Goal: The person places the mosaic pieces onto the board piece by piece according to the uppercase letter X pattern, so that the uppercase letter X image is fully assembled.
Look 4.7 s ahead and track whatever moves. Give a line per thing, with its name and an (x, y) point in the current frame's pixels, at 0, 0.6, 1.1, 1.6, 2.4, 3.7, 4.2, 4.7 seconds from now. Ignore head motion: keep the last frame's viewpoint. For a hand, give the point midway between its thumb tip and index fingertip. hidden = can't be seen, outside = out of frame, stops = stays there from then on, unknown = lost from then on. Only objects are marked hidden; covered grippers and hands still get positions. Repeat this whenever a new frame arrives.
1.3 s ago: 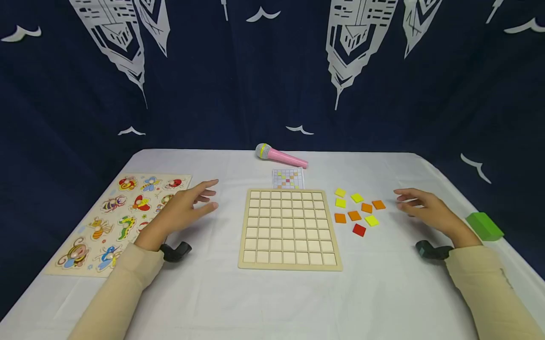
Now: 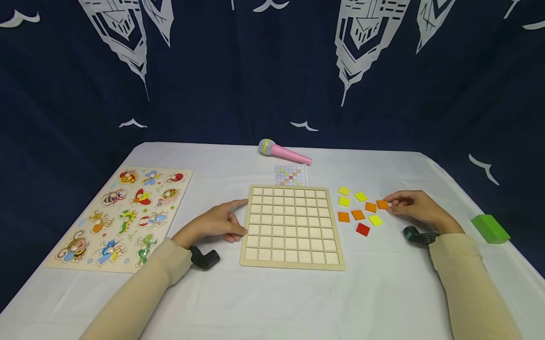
orange square mosaic tile: (382, 204) (384, 200) (370, 194) (356, 193) (325, 200) (281, 196) (273, 197) (268, 199)
right hand: (392, 205) (394, 201) (379, 196) (366, 196) (335, 201) (290, 197) (281, 198) (278, 201)

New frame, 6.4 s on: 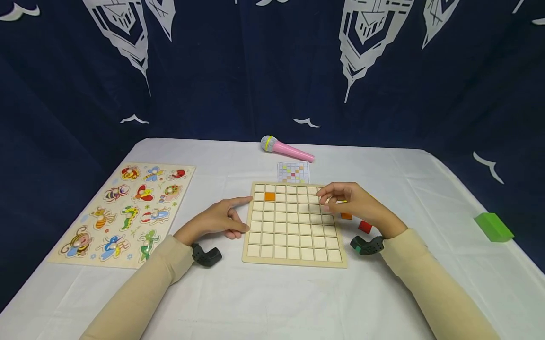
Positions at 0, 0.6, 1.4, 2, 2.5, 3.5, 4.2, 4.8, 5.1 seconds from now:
yellow square mosaic tile: (378, 218) (378, 218) (378, 218) (379, 218) (379, 215) (352, 201) (329, 197) (317, 197) (315, 197)
right hand: (328, 203) (359, 206) (389, 213) (389, 219) (389, 216) (363, 204) (339, 198) (326, 197) (324, 197)

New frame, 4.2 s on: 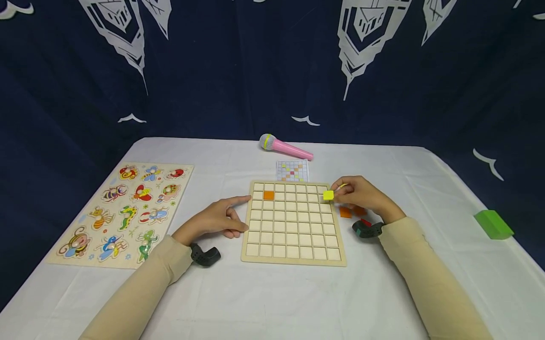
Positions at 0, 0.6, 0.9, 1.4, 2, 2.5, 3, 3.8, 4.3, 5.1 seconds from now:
yellow square mosaic tile: (328, 195) (316, 196) stops
orange square mosaic tile: (360, 211) (360, 211) (360, 211) (360, 211) (360, 211) (360, 211) (360, 211) (360, 211) (360, 209) (354, 197)
right hand: (338, 196) (325, 196) (323, 196) (322, 197) (325, 198) (343, 199) (363, 200) (369, 210) (370, 212) (364, 199)

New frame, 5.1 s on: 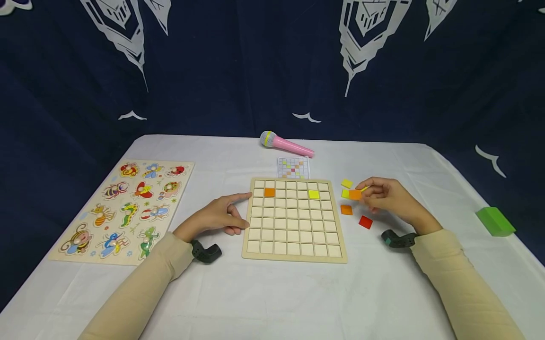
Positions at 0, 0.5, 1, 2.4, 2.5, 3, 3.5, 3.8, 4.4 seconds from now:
orange square mosaic tile: (355, 195) (333, 193) (306, 195) (281, 202) stops
right hand: (365, 196) (343, 194) (316, 196) (290, 203) (290, 203) (294, 199) (297, 201) (308, 196) (342, 184)

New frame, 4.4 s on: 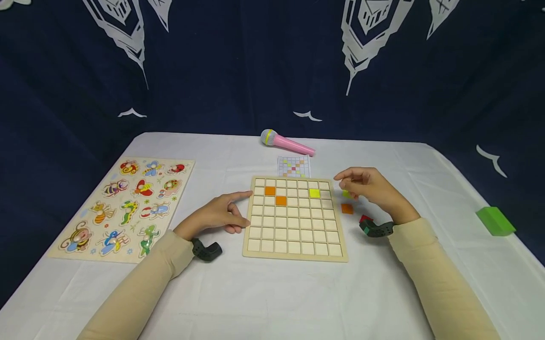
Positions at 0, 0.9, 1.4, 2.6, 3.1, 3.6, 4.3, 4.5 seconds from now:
yellow square mosaic tile: (347, 194) (347, 194) (350, 197) (346, 186) (332, 185) (320, 190) (308, 199) (306, 200)
right hand: (343, 183) (356, 191) (359, 197) (355, 187) (342, 186) (328, 191) (316, 199) (316, 201)

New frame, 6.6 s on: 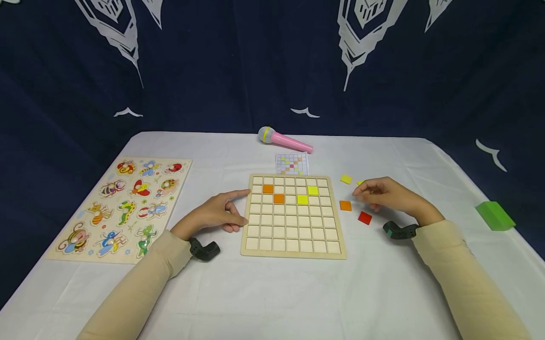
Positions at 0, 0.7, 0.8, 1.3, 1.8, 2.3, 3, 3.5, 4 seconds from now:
red square mosaic tile: (364, 218) (364, 218) (363, 217) (362, 210) (351, 200) (333, 202) (308, 202) (296, 207) (290, 209)
right hand: (362, 199) (372, 218) (372, 218) (372, 214) (362, 204) (343, 206) (318, 205) (306, 210) (301, 211)

